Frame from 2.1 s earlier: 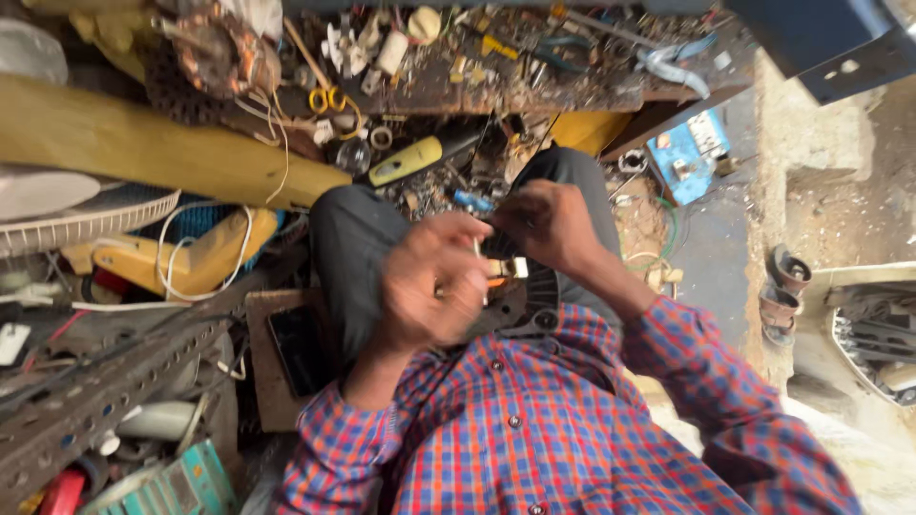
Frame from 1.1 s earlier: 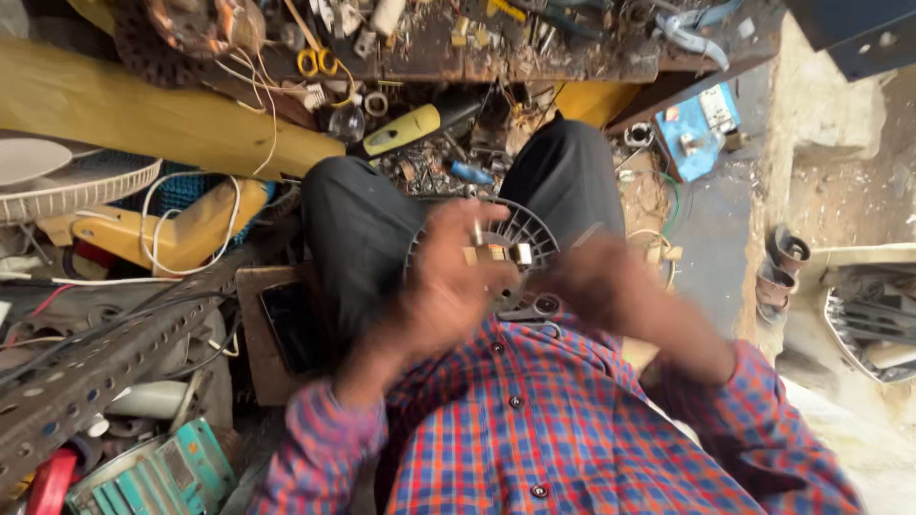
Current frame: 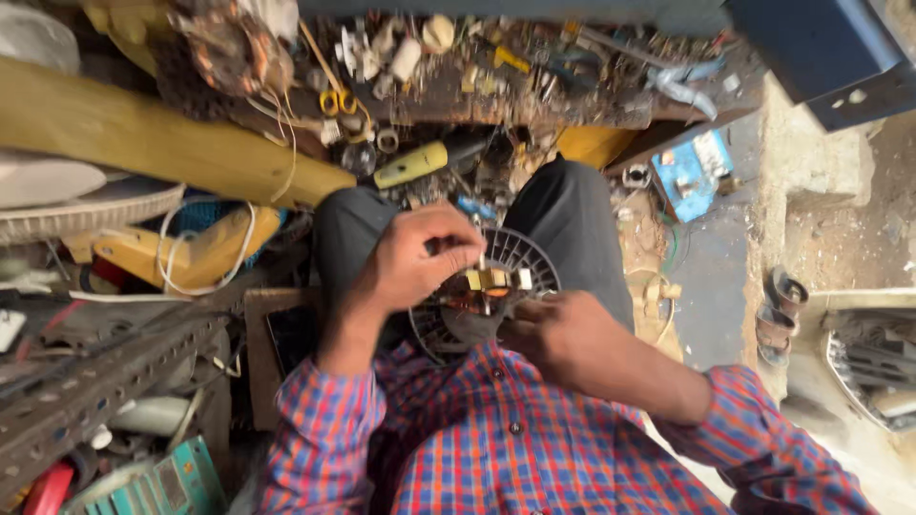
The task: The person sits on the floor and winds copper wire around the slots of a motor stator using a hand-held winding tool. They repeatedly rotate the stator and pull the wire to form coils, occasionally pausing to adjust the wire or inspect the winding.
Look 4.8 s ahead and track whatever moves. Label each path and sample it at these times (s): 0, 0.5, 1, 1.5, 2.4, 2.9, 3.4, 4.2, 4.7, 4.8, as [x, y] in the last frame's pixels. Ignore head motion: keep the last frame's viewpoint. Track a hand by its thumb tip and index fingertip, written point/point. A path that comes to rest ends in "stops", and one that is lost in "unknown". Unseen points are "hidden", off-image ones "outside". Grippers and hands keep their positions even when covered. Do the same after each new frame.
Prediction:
motor stator with shaft and copper coils: [487, 285] [477, 291] [489, 285] [502, 282] [485, 285] [501, 285] [510, 274] [493, 287] stops
thin copper wire: [524, 298] [515, 253] [507, 211] [508, 204] [510, 190] [571, 244] [575, 244] [574, 245] [585, 236] [590, 231]
left hand: [502, 246]/[505, 235] [496, 253]/[489, 241] [501, 243]/[486, 231] [485, 276]/[482, 270] [482, 297]/[470, 243] [497, 300]/[466, 241] [517, 275]/[516, 267] [471, 314]/[462, 279] [483, 314]/[472, 293] [493, 302]/[484, 290]
right hand: [525, 323]/[510, 314] [498, 274]/[507, 268] [514, 206]/[518, 199] [517, 222]/[518, 215] [533, 188]/[531, 194] [557, 266]/[513, 260] [549, 266]/[510, 263] [513, 308]/[508, 275] [526, 297]/[515, 277] [524, 290]/[513, 278]

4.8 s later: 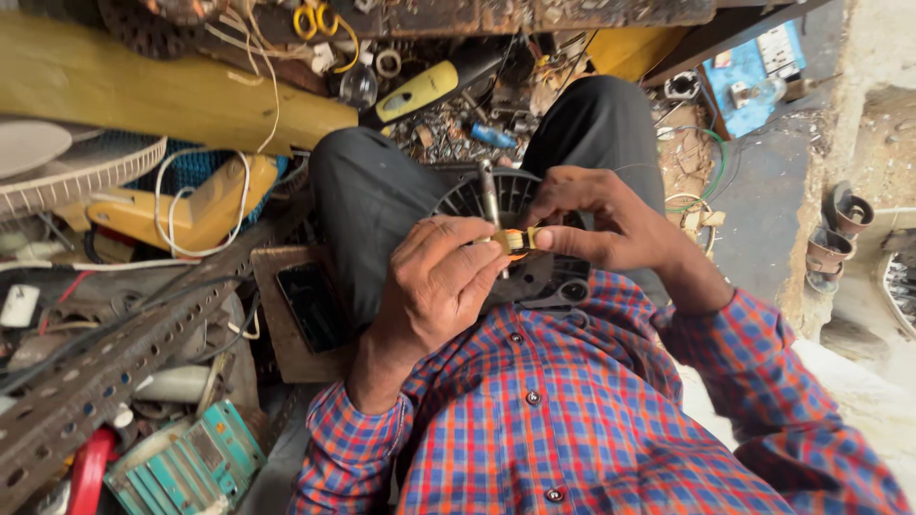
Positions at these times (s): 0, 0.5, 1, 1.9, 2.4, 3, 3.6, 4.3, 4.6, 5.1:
left hand: [506, 260]/[496, 248] [532, 184]/[505, 175] [501, 231]/[495, 230] [499, 181]/[493, 172] [503, 204]/[506, 193] [502, 266]/[499, 261] [509, 245]/[509, 239] [503, 191]/[497, 181] [508, 227]/[504, 218] [512, 191]/[508, 184]
right hand: [542, 243]/[531, 228] [523, 156]/[527, 143] [534, 159]/[536, 149] [565, 165]/[566, 159] [509, 217]/[513, 206] [529, 189]/[531, 180] [533, 182]/[535, 171] [529, 139]/[531, 139] [567, 276]/[551, 274] [545, 258]/[542, 257]

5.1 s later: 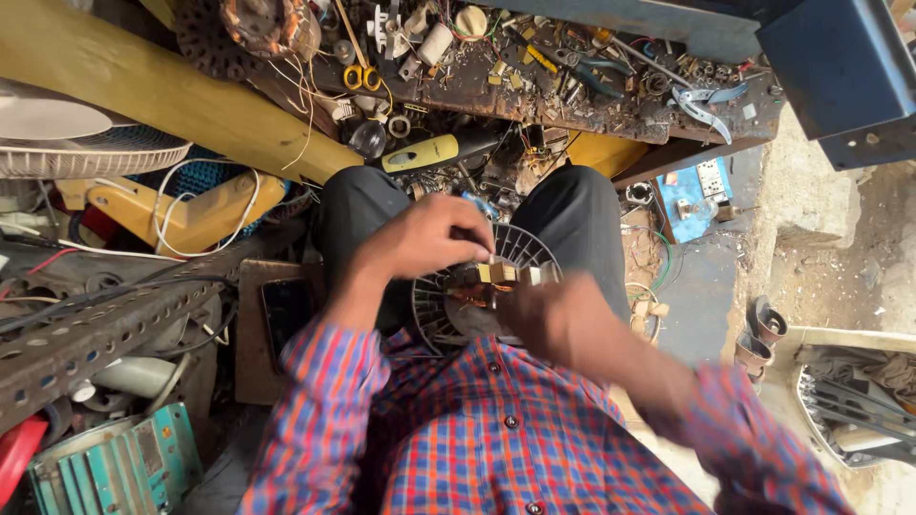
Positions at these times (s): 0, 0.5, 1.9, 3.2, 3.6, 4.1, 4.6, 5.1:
thin copper wire: hidden hidden hidden hidden hidden hidden [518, 205] [529, 242]
left hand: [510, 240]/[507, 234] [514, 234]/[508, 226] [499, 270]/[504, 266] [503, 307]/[508, 278] [499, 235]/[498, 232] [510, 242]/[504, 229] [518, 240]/[505, 230] [493, 267]/[490, 263]
right hand: [524, 307]/[522, 306] [531, 234]/[521, 227] [533, 346]/[519, 332] [551, 258]/[552, 250] [519, 322]/[514, 313] [527, 263]/[529, 247] [522, 200]/[528, 197] [526, 221]/[527, 213]

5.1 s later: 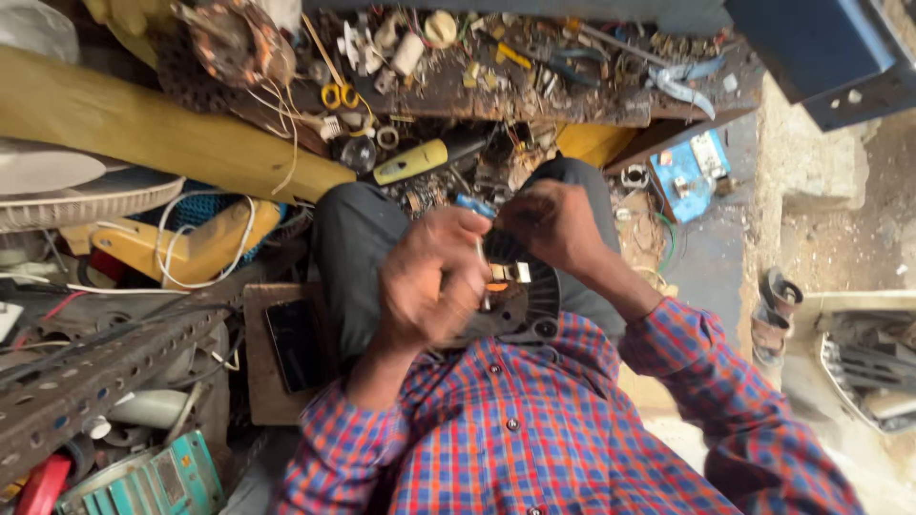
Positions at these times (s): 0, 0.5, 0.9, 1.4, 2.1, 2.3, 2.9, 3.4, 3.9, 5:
motor stator with shaft and copper coils: [495, 276] [494, 278] [493, 278] [494, 277] [491, 279] [474, 282] [471, 284] [486, 280] [498, 277] [495, 278]
thin copper wire: [520, 240] [534, 275] hidden hidden hidden hidden hidden hidden hidden [512, 233]
left hand: [483, 270]/[480, 265] [490, 310]/[491, 303] [509, 242]/[496, 235] [491, 309]/[486, 304] [483, 251]/[480, 245] [497, 252]/[494, 241] [493, 247]/[488, 238] [500, 223]/[483, 217] [482, 264]/[482, 258] [486, 309]/[494, 299]
right hand: [516, 219]/[515, 211] [558, 291]/[548, 283] [511, 202]/[510, 192] [512, 241]/[514, 230] [514, 215]/[517, 207] [510, 303]/[508, 291] [517, 304]/[497, 292] [514, 213]/[516, 207] [514, 212]/[515, 203] [519, 254]/[520, 244]

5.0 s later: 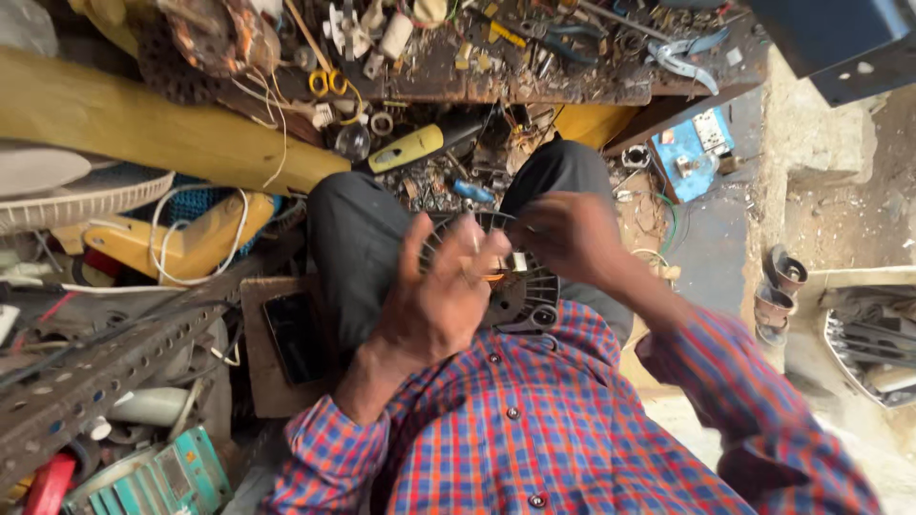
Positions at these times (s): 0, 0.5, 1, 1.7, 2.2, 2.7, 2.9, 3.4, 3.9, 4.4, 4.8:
motor stator with shaft and copper coils: [494, 266] [493, 266] [489, 264] [473, 268] [467, 266] [470, 274] [490, 267] stops
thin copper wire: [511, 219] [508, 229] [505, 239] [493, 242] [485, 243] [493, 271] [496, 282] [505, 312] [529, 180] [475, 325] [501, 331]
left hand: [485, 297]/[493, 287] [495, 278]/[489, 266] [484, 303]/[482, 291] [460, 295]/[473, 284] [459, 298]/[458, 287] [481, 237]/[480, 225] [485, 287]/[480, 272] [490, 237]/[492, 226] [486, 230]/[483, 217] [455, 255]/[462, 245] [481, 295]/[488, 289]
right hand: [518, 241]/[519, 230] [530, 319]/[515, 306] [513, 251]/[508, 239] [511, 282]/[507, 276] [501, 247]/[494, 240] [510, 299]/[505, 289] [536, 288]/[536, 278] [533, 331]/[521, 321] [536, 172]/[536, 166] [495, 354]/[471, 329] [541, 361]/[514, 336]

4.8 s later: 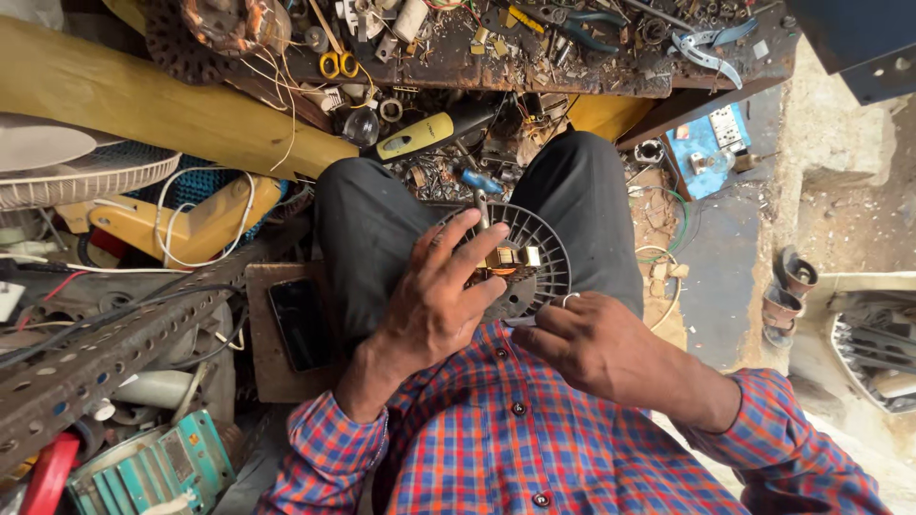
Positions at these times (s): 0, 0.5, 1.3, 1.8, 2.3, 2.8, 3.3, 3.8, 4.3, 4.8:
thin copper wire: [510, 323] [467, 306] hidden hidden hidden hidden hidden hidden hidden hidden
left hand: [491, 287]/[498, 282] [485, 235]/[484, 231] [521, 213]/[505, 201] [498, 235]/[490, 233] [495, 284]/[493, 274] [511, 283]/[511, 248] [478, 232]/[480, 226] [505, 223]/[504, 215] [513, 209]/[495, 195] [495, 234]/[487, 225]
right hand: [549, 355]/[523, 329] [510, 337]/[479, 308] [518, 218]/[519, 198] [515, 193]/[521, 187] [531, 222]/[531, 212] [559, 245]/[561, 233] [540, 309]/[527, 305] [514, 284]/[529, 281] [519, 222]/[516, 204] [519, 186]/[528, 183]

